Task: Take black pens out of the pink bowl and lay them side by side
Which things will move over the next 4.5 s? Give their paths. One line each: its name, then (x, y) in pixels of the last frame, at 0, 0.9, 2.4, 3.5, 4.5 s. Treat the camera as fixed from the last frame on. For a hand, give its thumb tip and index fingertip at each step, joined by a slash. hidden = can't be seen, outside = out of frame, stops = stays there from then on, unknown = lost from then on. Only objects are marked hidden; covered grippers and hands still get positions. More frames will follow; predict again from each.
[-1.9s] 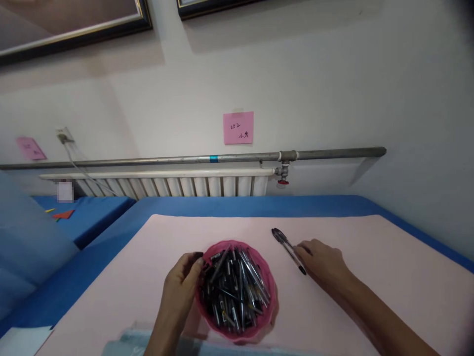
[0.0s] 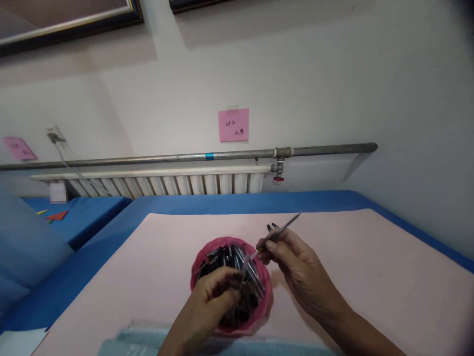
black pen with clear barrel: (276, 234) (258, 253) (192, 254) (198, 256) (199, 257)
right hand: (267, 241)/(267, 242) (256, 254)/(256, 260) (230, 289)/(216, 285) (226, 270)/(220, 269) (232, 274)/(222, 274)

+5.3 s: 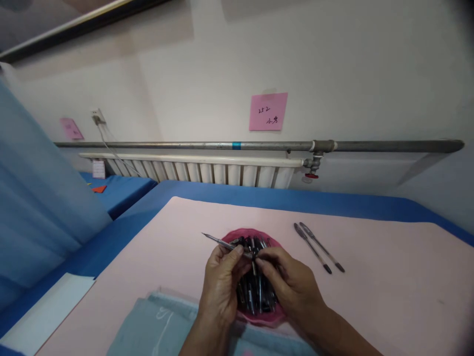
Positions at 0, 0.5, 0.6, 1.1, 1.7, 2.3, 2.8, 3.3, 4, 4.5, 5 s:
black pen with clear barrel: (229, 246) (229, 246) (229, 246) (229, 247) (232, 245) (209, 240) (244, 248) (270, 248) (265, 250) (252, 260) (244, 263)
small black pen cap: hidden hidden hidden hidden hidden (211, 235) (216, 236) (221, 236) (214, 236) (226, 241) (222, 237)
left hand: (244, 245)/(237, 244) (243, 245)/(237, 245) (244, 245)/(237, 245) (245, 247)/(237, 246) (249, 249)/(241, 249) (219, 241)/(215, 235) (250, 261)/(252, 249) (224, 246)/(229, 236) (225, 256)/(226, 249) (235, 255)/(232, 243) (234, 254)/(228, 240)
right hand: (263, 259)/(257, 257) (261, 266)/(250, 255) (262, 266)/(251, 255) (261, 267)/(249, 261) (259, 266)/(257, 262) (262, 257)/(260, 256) (259, 259)/(254, 259) (267, 248)/(266, 255) (265, 251)/(266, 258) (258, 267)/(260, 273) (256, 275)/(256, 283)

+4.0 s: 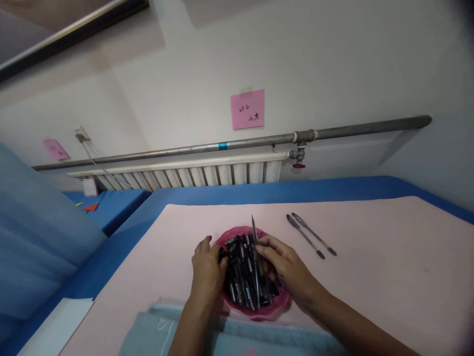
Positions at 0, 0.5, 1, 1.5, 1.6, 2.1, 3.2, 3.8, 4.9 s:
black pen with clear barrel: (256, 245) (245, 257) (237, 261) (235, 261) (235, 261) (237, 258) (244, 264) (265, 240) (267, 240)
small black pen cap: (209, 238) (219, 242) (214, 238) (209, 234) (208, 236) (216, 237) (231, 251) (203, 240) hidden
left hand: (222, 257)/(223, 250) (229, 254)/(225, 243) (227, 253)/(221, 240) (217, 242)/(212, 234) (216, 242)/(213, 237) (225, 244)/(222, 239) (241, 256)/(236, 259) (210, 239)/(211, 241) (234, 252)/(244, 243)
right hand: (257, 246)/(259, 252) (251, 262)/(252, 268) (249, 271)/(250, 279) (249, 272)/(250, 281) (249, 273)/(251, 281) (248, 269)/(248, 278) (250, 266)/(247, 274) (264, 241)/(260, 244) (266, 237)/(261, 240)

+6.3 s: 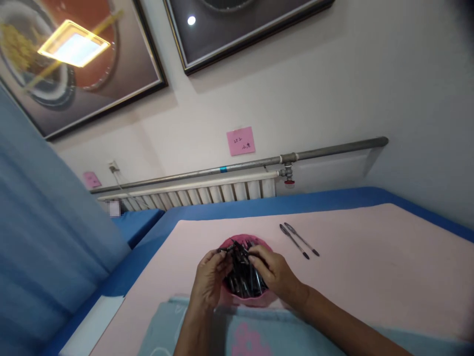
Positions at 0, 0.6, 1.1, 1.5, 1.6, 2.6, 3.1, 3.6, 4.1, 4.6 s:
black pen with clear barrel: (250, 254) (255, 315) (264, 333) (263, 298) (259, 282) (260, 256) (262, 258) (264, 255) stops
small black pen cap: hidden hidden hidden hidden hidden hidden hidden (226, 240) (215, 247) hidden
left hand: (226, 250)/(226, 252) (227, 293)/(225, 289) (238, 311)/(234, 303) (245, 282)/(243, 281) (243, 269)/(242, 269) (246, 243)/(243, 243) (245, 245)/(243, 247) (231, 243)/(233, 243) (219, 249)/(221, 247) (243, 263)/(252, 261)
right hand: (253, 255)/(247, 257) (260, 317)/(253, 314) (271, 340)/(261, 336) (270, 306)/(263, 304) (266, 290)/(260, 289) (264, 260)/(260, 257) (265, 262)/(259, 263) (265, 259)/(261, 262) stops

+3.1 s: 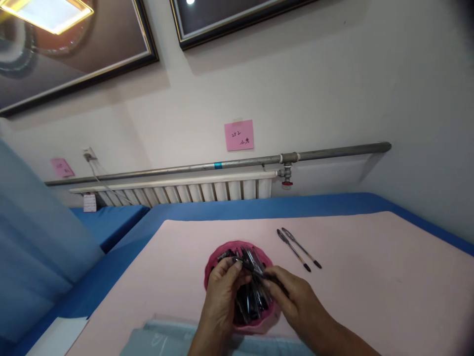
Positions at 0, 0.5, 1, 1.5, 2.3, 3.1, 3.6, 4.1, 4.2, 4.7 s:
black pen with clear barrel: (263, 276) (264, 270) (268, 270) (266, 270) (267, 273) (256, 280) (265, 262) (309, 242) (308, 247) (309, 250)
small black pen cap: hidden (220, 251) (205, 257) hidden hidden hidden hidden (222, 258) stops
left hand: (244, 259)/(240, 259) (225, 255)/(227, 253) (210, 260)/(213, 257) (237, 277)/(248, 273) (228, 258)/(225, 257) (234, 272)/(233, 267) (238, 265)/(237, 262) (230, 262)/(226, 262) stops
right hand: (266, 281)/(259, 282) (266, 276)/(260, 278) (267, 273)/(263, 277) (266, 273)/(263, 276) (266, 275)/(260, 276) (266, 285)/(258, 287) (276, 270)/(268, 270) (311, 245)/(307, 243) (311, 248)/(307, 247) (321, 257)/(316, 257)

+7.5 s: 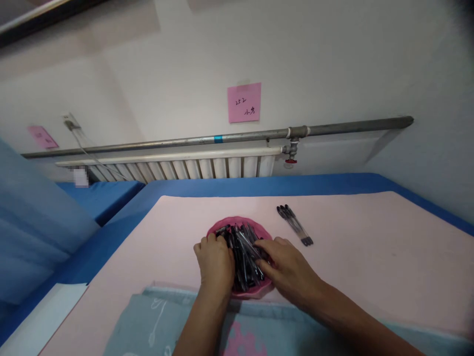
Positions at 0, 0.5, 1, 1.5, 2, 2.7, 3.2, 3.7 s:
black pen with clear barrel: (250, 246) (251, 245) (233, 247) (232, 247) (233, 248) (234, 247) (245, 237) (263, 247)
small black pen cap: hidden hidden (197, 228) (195, 226) (196, 227) (203, 227) (214, 225) hidden
left hand: (226, 245)/(224, 244) (225, 239)/(226, 247) (208, 226)/(201, 230) (207, 225)/(200, 228) (208, 225)/(203, 227) (215, 225)/(208, 227) (219, 226)/(220, 227) (239, 253)/(243, 253)
right hand: (262, 258)/(251, 252) (263, 256)/(254, 251) (263, 263)/(252, 260) (262, 264)/(252, 261) (264, 264)/(252, 260) (265, 263)/(254, 262) (263, 259)/(257, 254) (265, 259)/(260, 248)

